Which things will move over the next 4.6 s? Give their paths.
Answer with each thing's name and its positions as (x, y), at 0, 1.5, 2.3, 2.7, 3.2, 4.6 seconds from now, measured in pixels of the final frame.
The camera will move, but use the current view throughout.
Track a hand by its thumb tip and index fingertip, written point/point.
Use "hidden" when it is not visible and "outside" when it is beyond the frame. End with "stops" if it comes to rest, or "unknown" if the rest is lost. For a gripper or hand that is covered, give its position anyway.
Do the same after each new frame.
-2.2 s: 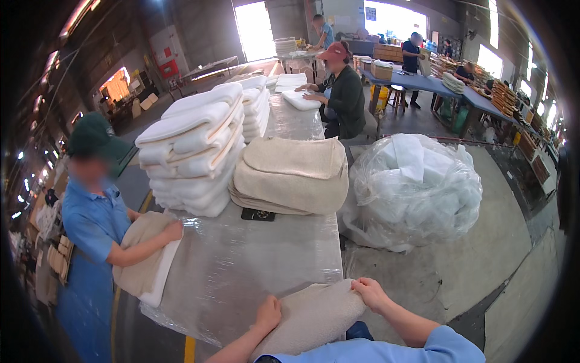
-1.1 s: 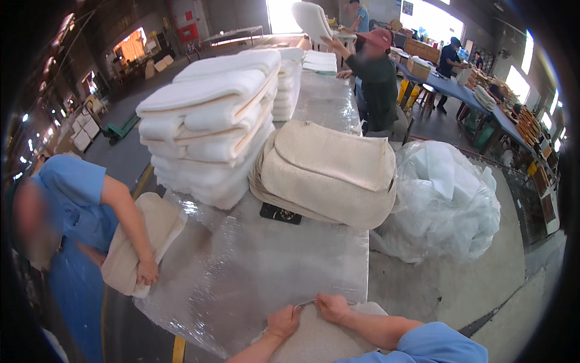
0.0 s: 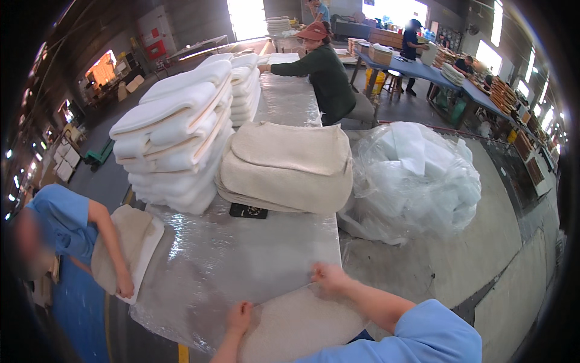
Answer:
beige fabric-covered foam cushion: (301, 327) (315, 321) (313, 317) (314, 319) (293, 321) (276, 303)
left hand: (251, 304)/(249, 305) (245, 337)/(245, 344) (253, 336)/(245, 339) (255, 337)/(249, 341) (241, 311)/(240, 319) (259, 331)/(243, 332)
right hand: (313, 277)/(313, 269) (341, 295)/(359, 305) (336, 306)/(359, 302) (332, 298)/(351, 303) (336, 280)/(346, 279) (333, 294)/(343, 294)

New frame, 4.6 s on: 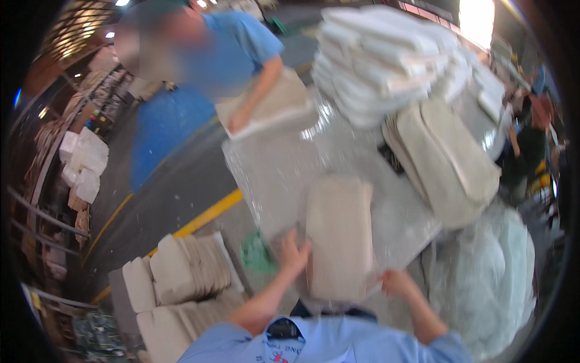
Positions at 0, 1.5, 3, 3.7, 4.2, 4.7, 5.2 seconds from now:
beige fabric-covered foam cushion: (339, 238) (359, 234) (343, 298) (338, 287) (353, 243) stops
left hand: (305, 241)/(294, 231) (355, 225)/(359, 225) (283, 306)/(288, 316) (262, 265)/(272, 268) (265, 231)/(280, 222) (285, 238)/(289, 223) (296, 220)/(282, 191)
right hand: (375, 275)/(378, 285) (375, 211)/(376, 200) (389, 279)/(395, 272) (392, 242)/(391, 253) (434, 218)/(411, 220) (433, 209)/(417, 210) (423, 242)/(412, 234)

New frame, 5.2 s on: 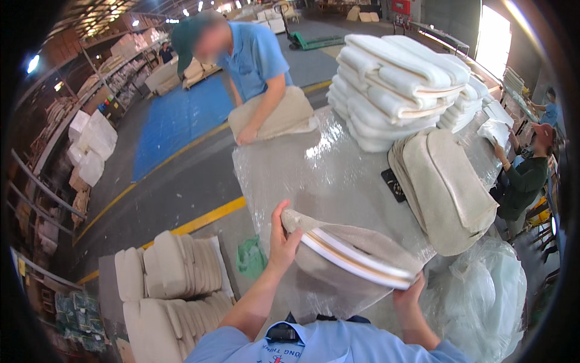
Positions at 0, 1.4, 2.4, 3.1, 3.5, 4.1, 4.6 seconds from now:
beige fabric-covered foam cushion: (353, 260) (327, 252) (338, 241) (336, 255) (345, 258) (337, 250) (334, 242)
left hand: (298, 231)/(288, 202) (327, 190)/(336, 183) (350, 186)/(355, 186) (336, 182)/(347, 180) (308, 199)/(314, 201) (253, 255)/(247, 256) (320, 200)/(322, 183)
right hand: (418, 266)/(408, 258) (332, 199)/(340, 192) (316, 251)/(314, 246) (341, 185)/(340, 182) (352, 182)/(352, 170) (360, 191)/(361, 182) (353, 198)/(354, 195)

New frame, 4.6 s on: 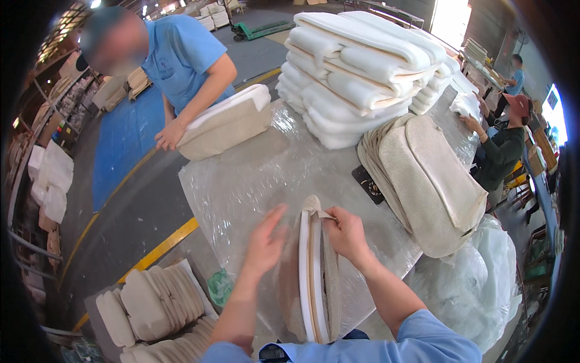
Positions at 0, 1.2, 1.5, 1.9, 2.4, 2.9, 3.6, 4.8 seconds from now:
beige fabric-covered foam cushion: (311, 274) (312, 273) (308, 275) (305, 273) (312, 268) (335, 289) (309, 334) (256, 312)
left hand: (285, 229)/(284, 208) (300, 217)/(299, 217) (298, 220)/(297, 219) (294, 220)/(293, 219) (296, 227)/(299, 213) (353, 312)/(319, 256) (291, 337)/(270, 315) (185, 337)/(187, 312)
right hand: (325, 219)/(326, 213) (308, 198)/(300, 203) (298, 206)/(298, 210) (295, 198)/(294, 210) (327, 174)/(310, 191) (360, 227)/(353, 220) (326, 334)/(325, 299) (296, 320)/(299, 297)

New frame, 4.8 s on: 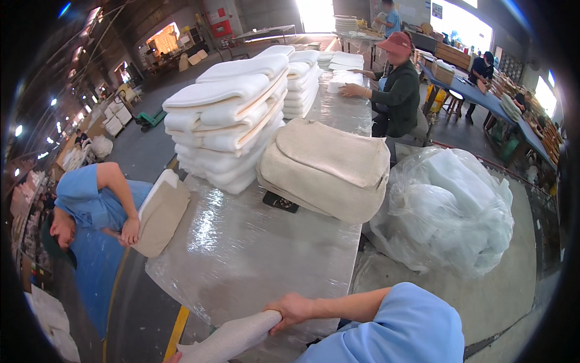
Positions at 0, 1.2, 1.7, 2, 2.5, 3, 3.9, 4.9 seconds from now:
beige fabric-covered foam cushion: (228, 339) (302, 288) (311, 274) (307, 274) (296, 289) (235, 319) (283, 292) (299, 280)
left hand: outside/(178, 357) (302, 301)/(290, 287) (323, 281)/(310, 269) (320, 283)/(307, 270) (304, 285)/(291, 269) (216, 316)/(207, 303) (274, 257)/(286, 255) (263, 227)/(264, 231)
right hand: (272, 334)/(264, 316) (330, 240)/(304, 251) (335, 241)/(311, 242) (325, 253)/(309, 259) (321, 250)/(306, 257) (277, 319)/(259, 311) (289, 242)/(289, 245) (270, 223)/(271, 221)

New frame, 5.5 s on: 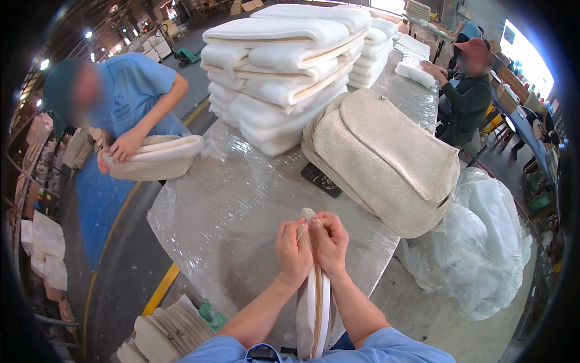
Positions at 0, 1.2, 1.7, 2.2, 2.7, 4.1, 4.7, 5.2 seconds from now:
beige fabric-covered foam cushion: (315, 290) (319, 273) (316, 254) (297, 265) (306, 274) (321, 269) (316, 263) (324, 267)
left hand: (305, 226)/(305, 223) (306, 229)/(320, 236) (310, 208)/(321, 228) (279, 200)/(300, 208) (285, 187)/(294, 180) (306, 223)/(305, 209) (306, 236)/(309, 228) (301, 227)/(303, 227)
right hand: (314, 224)/(314, 223) (321, 244)/(318, 246) (322, 254)/(318, 257) (295, 247)/(294, 246) (331, 162)/(309, 162) (312, 221)/(312, 213) (313, 231)/(317, 231) (319, 228)/(314, 220)

